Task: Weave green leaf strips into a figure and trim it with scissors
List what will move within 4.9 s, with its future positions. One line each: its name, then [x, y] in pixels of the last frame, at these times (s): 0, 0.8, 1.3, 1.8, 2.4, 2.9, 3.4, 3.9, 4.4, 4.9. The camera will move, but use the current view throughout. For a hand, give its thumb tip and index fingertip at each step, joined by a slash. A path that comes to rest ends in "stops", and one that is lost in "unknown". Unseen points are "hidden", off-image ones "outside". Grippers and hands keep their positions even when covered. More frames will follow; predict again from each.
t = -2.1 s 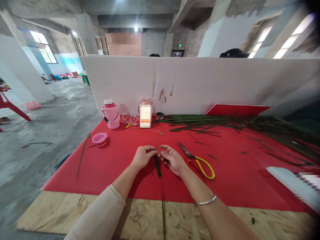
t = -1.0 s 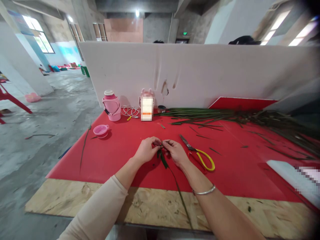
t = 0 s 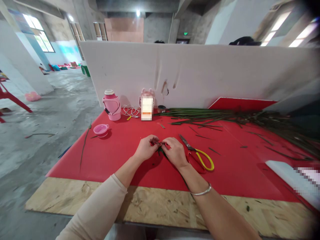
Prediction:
woven green leaf figure: [161, 150] [161, 147] [155, 141] [155, 142] [160, 142] [157, 145] [147, 141] [149, 144] [148, 134] [145, 133]
scissors with yellow and red handles: [195, 152] [195, 152] [195, 152] [195, 152] [195, 152] [195, 152] [194, 152] [187, 143] [168, 150] [165, 152]
left hand: [159, 144]/[159, 142] [154, 136]/[154, 139] [146, 132]/[147, 135] [145, 132]/[146, 135] [152, 137]/[159, 141] [155, 141]/[156, 141] [150, 139]/[149, 137] [149, 139]/[147, 139] [149, 136]/[150, 137] [146, 135]/[147, 136]
right hand: [163, 143]/[161, 144] [162, 143]/[161, 144] [159, 145]/[159, 146] [160, 146]/[161, 147] [165, 138]/[164, 139] [161, 141]/[161, 143] [190, 150]/[193, 147] [180, 143]/[181, 141] [164, 153]/[161, 148] [165, 148]/[160, 155]

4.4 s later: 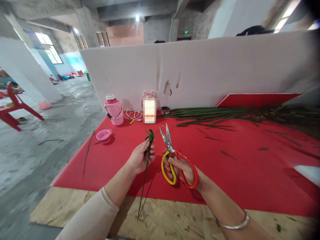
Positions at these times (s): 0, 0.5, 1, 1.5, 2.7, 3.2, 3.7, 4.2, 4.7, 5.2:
woven green leaf figure: [150, 139] [148, 138] [156, 142] [157, 142] [147, 135] [154, 138] [155, 140] [152, 137] [147, 135] [151, 136]
scissors with yellow and red handles: [173, 157] [169, 159] [170, 160] hidden [172, 164] [172, 165] [173, 167] [174, 168] [177, 168] [177, 164]
left hand: [151, 141]/[152, 142] [148, 140]/[149, 141] [158, 146]/[155, 151] [157, 145]/[156, 151] [148, 139]/[148, 140] [154, 143]/[154, 144] [156, 145]/[156, 145] [152, 143]/[151, 144] [148, 140]/[147, 140] [153, 143]/[152, 142]
right hand: [168, 159]/[165, 154] [169, 154]/[164, 162] [168, 155]/[164, 161] unknown

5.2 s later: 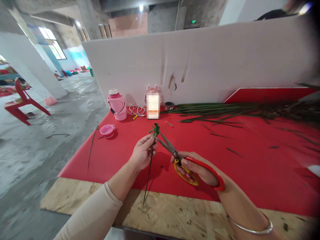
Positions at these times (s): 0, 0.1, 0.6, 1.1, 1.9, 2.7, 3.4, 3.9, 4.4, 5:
woven green leaf figure: [155, 131] [158, 133] [163, 138] [162, 137] [161, 136] [159, 134] [160, 139] [166, 147] [162, 151] [163, 149]
scissors with yellow and red handles: [182, 161] [181, 161] [182, 159] [180, 160] [182, 157] [181, 160] [195, 146] stops
left hand: [157, 138]/[156, 138] [158, 139]/[157, 140] [163, 142]/[163, 146] [162, 142]/[161, 145] [160, 140]/[161, 140] [160, 140]/[159, 137] [162, 145]/[154, 153] [164, 147]/[160, 139] [158, 139]/[159, 145] [162, 143]/[158, 140]
right hand: [181, 161]/[175, 165] [180, 160]/[174, 165] [180, 159]/[172, 159] [171, 167]/[168, 155] [174, 160]/[170, 154] [176, 164]/[174, 154] [169, 142]/[165, 142] [168, 143]/[169, 141] [164, 147]/[163, 144] [167, 143]/[167, 144]

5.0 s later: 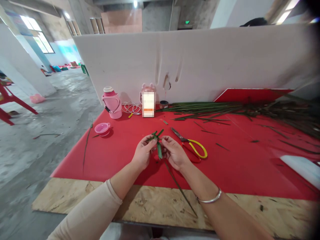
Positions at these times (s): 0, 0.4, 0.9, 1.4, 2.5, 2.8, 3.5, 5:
woven green leaf figure: [158, 145] [154, 142] [156, 140] [154, 140] [159, 146] [158, 147] [159, 146] [159, 149]
right hand: [163, 139]/[163, 141] [157, 148]/[158, 152] [157, 147]/[159, 152] [164, 141]/[164, 134] [159, 138]/[164, 135] [159, 139]/[163, 137] [159, 139]/[163, 138] [159, 142]/[162, 139]

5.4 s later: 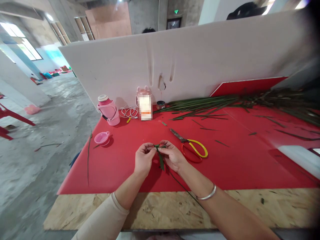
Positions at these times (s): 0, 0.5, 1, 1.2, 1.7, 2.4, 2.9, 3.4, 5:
woven green leaf figure: [160, 155] [157, 149] [158, 147] [155, 148] [161, 153] [157, 146] [157, 143] [158, 144] [171, 142]
left hand: [156, 148]/[153, 146] [148, 140]/[147, 139] [152, 143]/[157, 145] [153, 143]/[156, 145] [159, 148]/[159, 147] [155, 145]/[153, 144] [155, 143]/[152, 137] [155, 142]/[152, 138] [112, 141]/[89, 135]
right hand: [158, 149]/[162, 143] [157, 150]/[156, 154] [158, 149]/[157, 153] [158, 147]/[156, 155] [164, 142]/[164, 143] [160, 148]/[163, 152] [162, 148]/[164, 154] [161, 147]/[159, 144] [166, 140]/[166, 142]

